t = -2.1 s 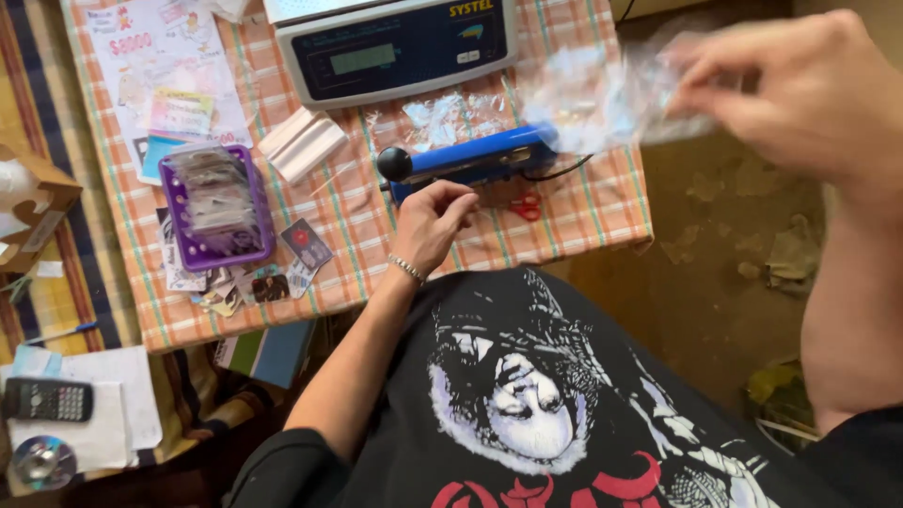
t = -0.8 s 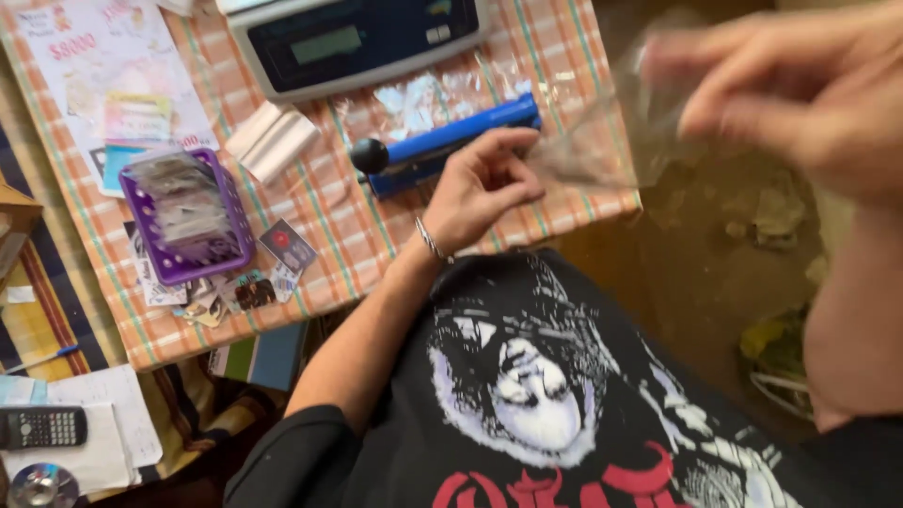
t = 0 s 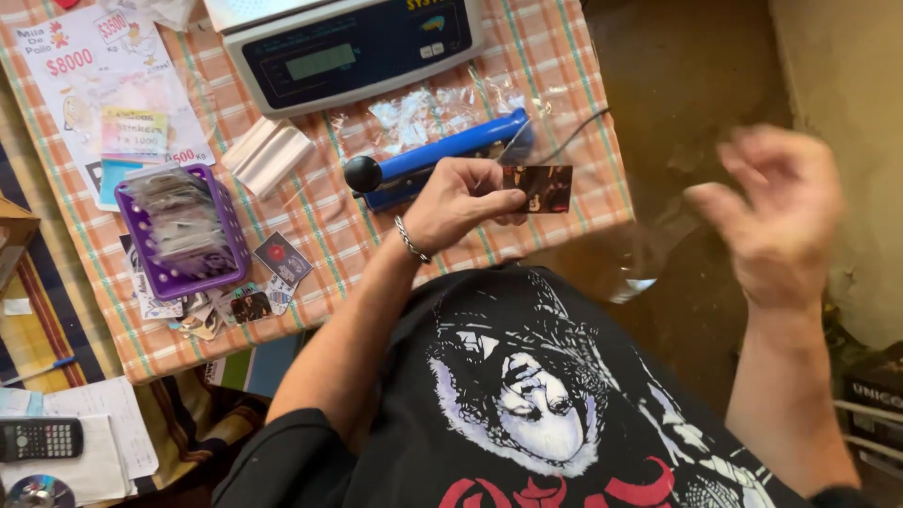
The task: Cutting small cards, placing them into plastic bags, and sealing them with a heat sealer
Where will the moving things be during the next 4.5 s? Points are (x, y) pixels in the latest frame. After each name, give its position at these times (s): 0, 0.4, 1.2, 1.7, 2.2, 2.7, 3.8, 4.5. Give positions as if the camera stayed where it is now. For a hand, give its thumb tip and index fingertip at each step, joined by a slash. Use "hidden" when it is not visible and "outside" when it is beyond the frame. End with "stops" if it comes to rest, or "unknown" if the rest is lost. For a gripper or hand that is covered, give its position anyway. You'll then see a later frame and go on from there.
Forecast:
dark photo card: (538, 188) (532, 192) (599, 213) (585, 175) (561, 186) (554, 174) (520, 167) (507, 155)
clear plastic bag: (607, 240) (552, 246) (609, 290) (575, 273) (548, 288) (574, 279) (520, 281) (512, 263)
left hand: (524, 195)/(499, 207) (519, 200)/(509, 209) (582, 243)/(569, 242) (560, 204)/(553, 203) (530, 205)/(526, 214) (540, 220)/(529, 216) (505, 190)/(497, 181) (489, 176)/(483, 174)
right hand: (696, 190)/(736, 151) (549, 232)/(556, 214) (603, 239)/(601, 238) (585, 203)/(583, 207) (540, 206)/(542, 210) (534, 193)/(533, 196) (524, 187)/(525, 205) (507, 179)/(507, 185)

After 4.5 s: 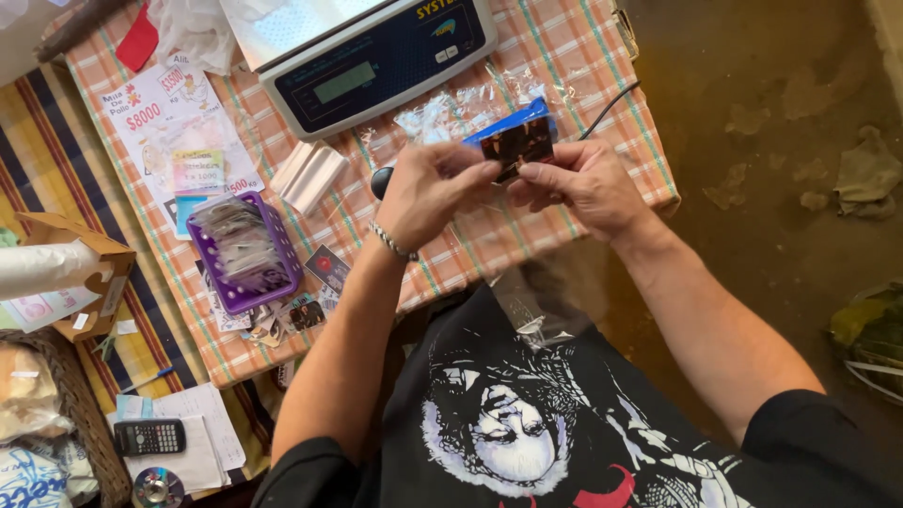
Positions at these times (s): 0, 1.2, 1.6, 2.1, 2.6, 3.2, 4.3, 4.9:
dark photo card: (518, 147) (502, 159) (423, 130) (403, 248) (376, 253) (382, 254) (468, 323) (432, 310)
clear plastic bag: (533, 254) (523, 243) (494, 172) (445, 171) (371, 188) (371, 198) (439, 297) (416, 291)
left hand: (500, 171)/(496, 168) (495, 152)/(484, 166) (407, 131)/(413, 138) (417, 263)/(402, 242) (384, 248)/(382, 243) (381, 248)/(384, 247) (463, 318)/(465, 315) (430, 305)/(431, 298)
right hand: (520, 171)/(522, 176) (499, 185)/(496, 186) (559, 197)/(558, 182) (452, 77)/(456, 71) (314, 104)/(339, 110) (324, 142)/(321, 139) (450, 176)/(436, 175) (419, 116)/(422, 119)

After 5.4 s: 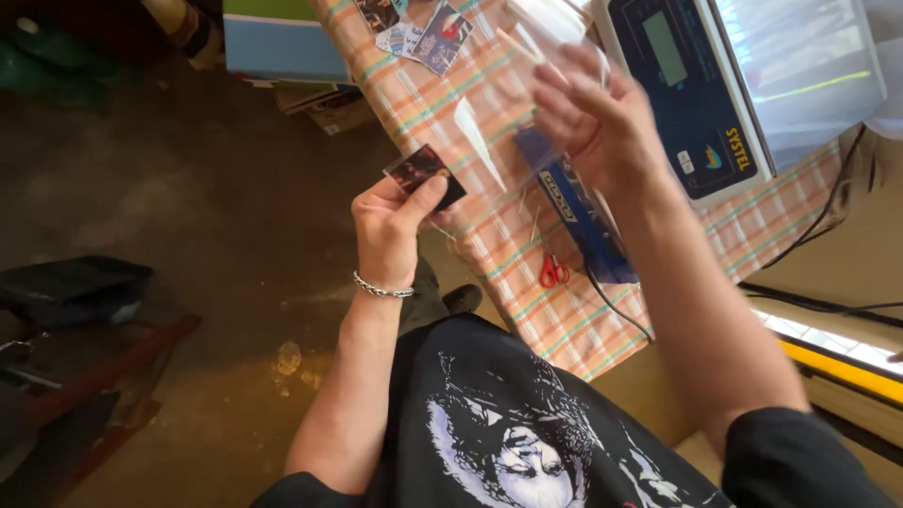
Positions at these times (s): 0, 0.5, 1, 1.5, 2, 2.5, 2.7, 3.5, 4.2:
dark photo card: (426, 178) (467, 106) (550, 194) (570, 191) (568, 191) (569, 191) (568, 193) (567, 190) (527, 235)
clear plastic bag: (473, 141) (528, 92) (623, 167) (637, 165) (629, 169) (628, 171) (627, 171) (624, 171) (632, 174)
left hand: (441, 180)/(442, 183) (478, 108)/(478, 112) (569, 192)/(559, 193) (575, 193)/(566, 198) (573, 194)/(569, 201) (574, 194)/(571, 203) (574, 194)/(570, 204) (559, 173)/(558, 189) (509, 233)/(518, 241)
right hand: (565, 84)/(562, 49) (585, 37)/(593, 36) (672, 151)/(681, 145) (707, 129)/(726, 117) (587, 126)/(583, 111) (585, 121)/(584, 115) (581, 120)/(583, 117) (572, 118)/(579, 122) (573, 116)/(580, 121)

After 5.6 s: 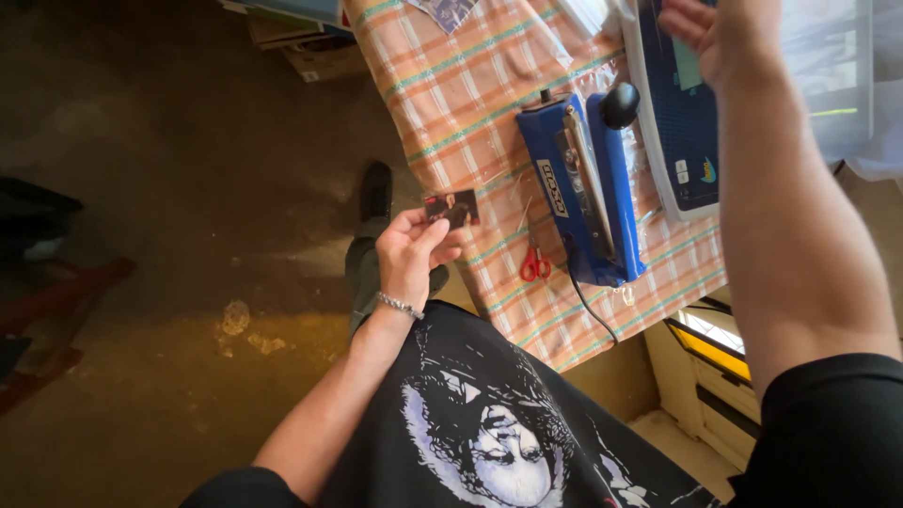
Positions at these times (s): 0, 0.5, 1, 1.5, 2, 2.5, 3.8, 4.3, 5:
dark photo card: (451, 210) (518, 154) (571, 192) (566, 192) (564, 195) (566, 202) (442, 172) (461, 146) (411, 54)
left hand: (446, 221)/(440, 215) (517, 175)/(512, 175) (566, 203)/(557, 205) (563, 204)/(555, 205) (557, 187)/(555, 191) (548, 212)/(545, 210) (428, 169)/(424, 176) (447, 140)/(441, 144) (401, 70)/(388, 61)

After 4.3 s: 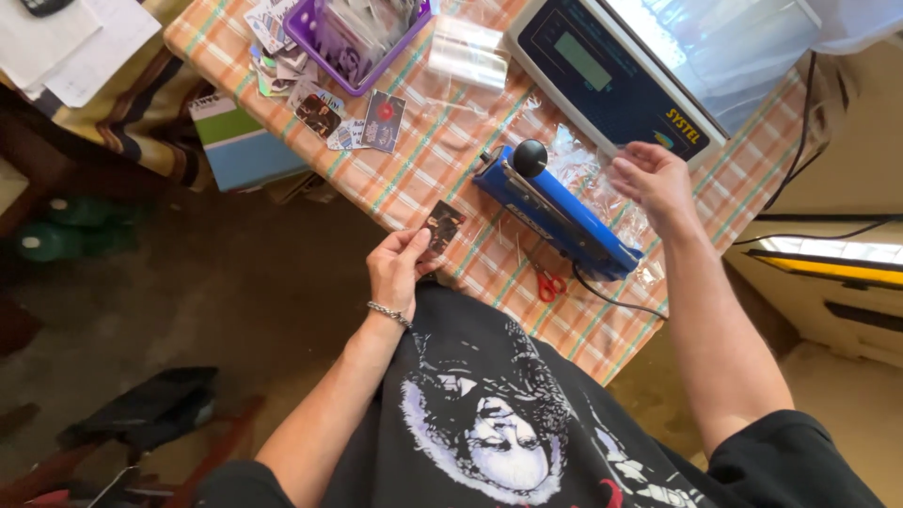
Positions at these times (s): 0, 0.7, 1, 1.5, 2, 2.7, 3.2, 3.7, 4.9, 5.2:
dark photo card: (440, 230) (379, 177) (388, 145) (302, 112) (289, 118) (270, 127) (243, 47) outside outside outside
purple basket of bagged cards: (358, 31) (358, 31) (358, 31) (358, 31) (358, 31) (358, 31) (358, 31) (364, 9) stops
dark photo card: (317, 114) (317, 114) (317, 114) (317, 114) (324, 129) (267, 122) (239, 39) outside outside outside
left hand: (427, 232)/(425, 235) (376, 192)/(366, 189) (379, 163)/(372, 161) (304, 118)/(309, 109) (310, 144)/(320, 103) (268, 131)/(270, 130) (246, 58)/(247, 58) outside outside outside
right hand: (616, 162)/(627, 147) (563, 308)/(554, 302) (546, 284)/(544, 274) (342, 162)/(353, 136) (353, 164)/(363, 146) (330, 153)/(319, 128) (344, 74)/(347, 46) (338, 44)/(334, 49) (338, 41)/(333, 48) (341, 51)/(333, 52)

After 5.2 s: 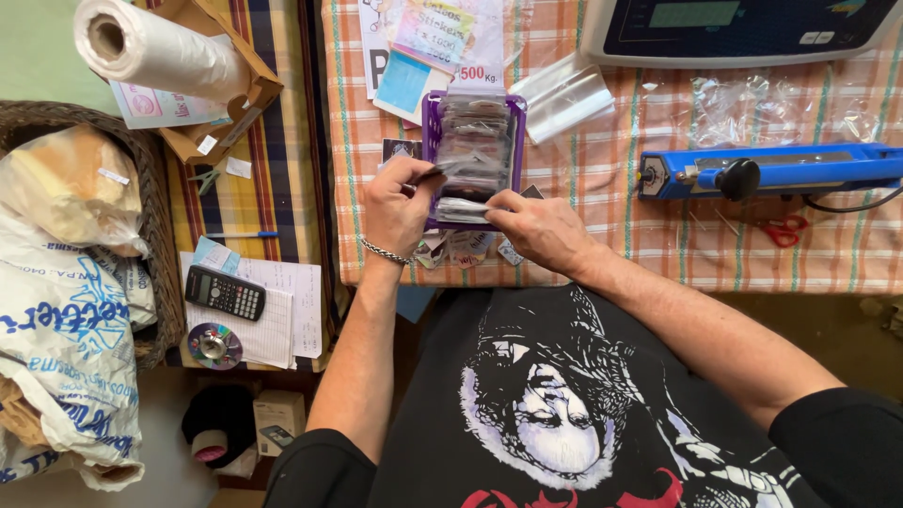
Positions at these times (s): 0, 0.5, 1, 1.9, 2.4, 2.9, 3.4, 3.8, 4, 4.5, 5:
dark photo card: (440, 174) (471, 188) hidden hidden hidden hidden hidden hidden hidden hidden hidden
purple basket of bagged cards: (473, 159) (472, 158) (476, 157) (497, 161) stops
dark photo card: (440, 174) (471, 188) hidden hidden hidden hidden hidden hidden hidden hidden hidden
gray card with red emblem: (533, 234) (533, 234) (533, 234) (533, 234) (533, 234) (533, 234) (533, 234) (533, 234) (533, 234) (546, 229) (571, 192)
white sticker with black lettering: (404, 201) (404, 201) (404, 201) (376, 223) (369, 214) (362, 203) (392, 226) (377, 229) (372, 237) (402, 247) (409, 250)
navy and white lettered sticker: hidden hidden hidden (410, 196) (411, 192) (416, 218) (408, 212) (406, 232) (405, 231) (406, 222) (407, 230)
left hand: (444, 173)/(440, 175) (448, 187)/(455, 186) (364, 175)/(344, 170) (379, 219)/(358, 200) (434, 211)/(381, 177) (396, 223)/(349, 196) (407, 247)/(373, 195) (404, 241)/(355, 219) (403, 245)/(363, 240) (418, 261)/(397, 253) (401, 270)/(402, 256)
right hand: (499, 218)/(491, 222) (498, 219)/(490, 221) (495, 213)/(496, 214) (537, 203)/(525, 195) (532, 209)/(519, 191) (535, 211)/(522, 193) (537, 212)/(520, 194) (539, 209)/(521, 195) (554, 203)/(538, 186) (545, 248)/(548, 225) (568, 224)/(554, 218)

